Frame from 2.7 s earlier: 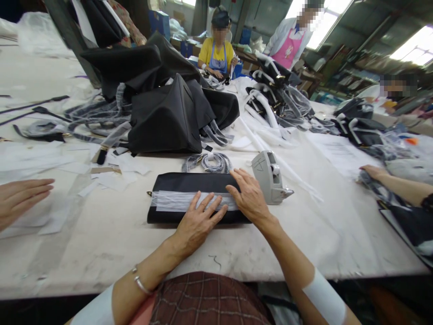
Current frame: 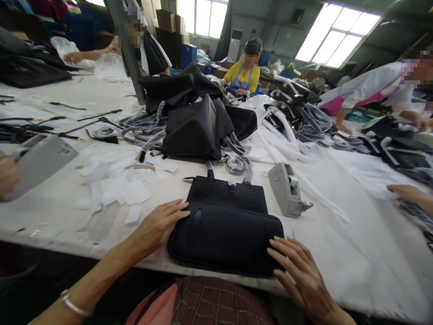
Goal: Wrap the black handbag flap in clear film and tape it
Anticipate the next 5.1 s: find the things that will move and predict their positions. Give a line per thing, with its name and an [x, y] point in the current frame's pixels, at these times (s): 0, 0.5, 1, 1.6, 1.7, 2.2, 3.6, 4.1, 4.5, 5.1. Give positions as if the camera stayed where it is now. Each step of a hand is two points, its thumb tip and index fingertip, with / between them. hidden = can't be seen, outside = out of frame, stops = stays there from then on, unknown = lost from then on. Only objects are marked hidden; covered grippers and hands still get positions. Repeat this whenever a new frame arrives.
black handbag with wrapped handles: [225, 227] [226, 230] [226, 236] [225, 239] [226, 236] [224, 234] [221, 227] [225, 223] [226, 217] [224, 207]
white foam strip: hidden hidden hidden hidden hidden hidden [264, 150] [264, 150] [250, 154] [254, 147]
left hand: [176, 219]/[192, 214] [206, 225]/[210, 208] [206, 226]/[211, 212] [223, 167]/[223, 160] [225, 166]/[227, 155] [238, 185]/[238, 181] [235, 217]/[240, 216] [252, 228]/[261, 225] [257, 215]/[260, 218] [251, 199]/[254, 205]
right hand: [274, 272]/[266, 251] [233, 226]/[228, 213] [216, 215]/[213, 203] [217, 214]/[214, 202] [218, 212]/[215, 201] [218, 212]/[215, 201] [246, 223]/[242, 210] [272, 187]/[265, 184] [255, 159]/[251, 152] [259, 147]/[256, 143]

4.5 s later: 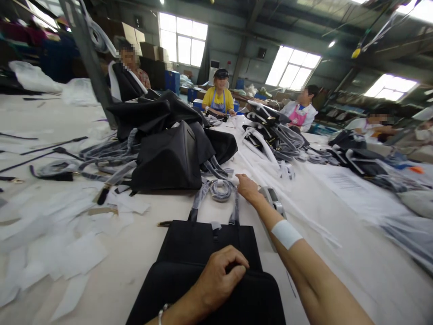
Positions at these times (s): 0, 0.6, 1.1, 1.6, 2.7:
black handbag with wrapped handles: [208, 275] [205, 262] [203, 281] [203, 281] [205, 271]
white foam strip: [234, 180] [237, 175] [236, 227] [272, 258] [326, 263]
left hand: [245, 269]/[249, 273] [236, 248]/[242, 252] [233, 247]/[238, 240] [249, 269]/[252, 277] [286, 302]/[267, 275]
right hand: [240, 185]/[235, 176] [242, 174]/[238, 169] [252, 269]/[241, 250] [260, 265]/[253, 254] [311, 265]/[307, 258]

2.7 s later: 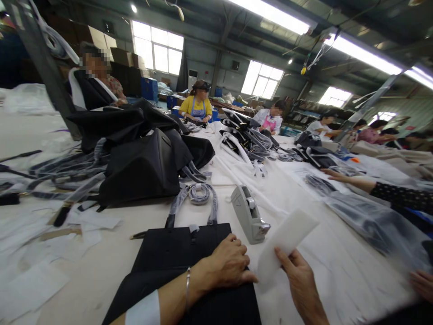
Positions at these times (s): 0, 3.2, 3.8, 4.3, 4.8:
black handbag with wrapped handles: [184, 278] [187, 268] stops
white foam strip: [286, 244] [229, 224] hidden hidden hidden
left hand: [258, 288]/[242, 267] [262, 275]/[245, 260] [258, 268]/[241, 260] [255, 266]/[240, 261] [253, 261]/[240, 258]
right hand: [276, 248]/[274, 244] [238, 277]/[243, 278] [241, 305]/[252, 318] [243, 310]/[244, 316] [239, 303]/[243, 299]

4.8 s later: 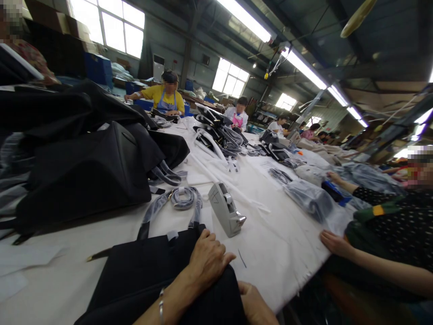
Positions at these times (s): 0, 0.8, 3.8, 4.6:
black handbag with wrapped handles: [164, 282] [163, 277] [159, 265] [158, 263]
left hand: [233, 255]/[221, 256] [230, 248]/[218, 249] [209, 232]/[207, 220] [201, 233]/[207, 224]
right hand: [223, 300]/[225, 295] [233, 306]/[243, 299] [218, 246]/[216, 244] [202, 240]/[203, 239]

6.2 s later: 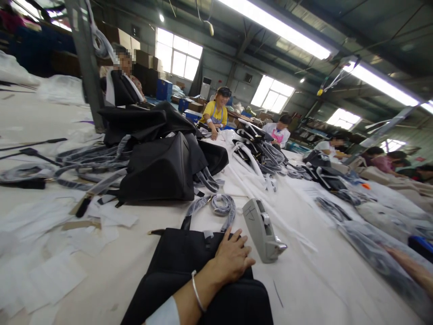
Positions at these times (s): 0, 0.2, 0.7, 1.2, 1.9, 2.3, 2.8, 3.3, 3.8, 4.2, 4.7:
black handbag with wrapped handles: [198, 280] [197, 282] [200, 283] [194, 299] [195, 297] [197, 286] [198, 278] [196, 268] [192, 272] [200, 311] [196, 316]
white foam strip: [234, 189] [234, 189] [234, 189] [234, 189] [234, 189] [234, 189] [234, 189] [230, 187] [248, 170] [219, 180] [113, 251]
left hand: [255, 262]/[254, 253] [255, 261]/[252, 253] [255, 261]/[252, 253] [253, 260]/[252, 250] [245, 249]/[248, 240] [246, 250]/[248, 242] [249, 251]/[249, 244] [251, 251]/[251, 239] [244, 233]/[241, 213] [213, 202]/[211, 193] [118, 243]/[121, 245]
right hand: [345, 265]/[331, 250] [390, 265]/[354, 226] unknown

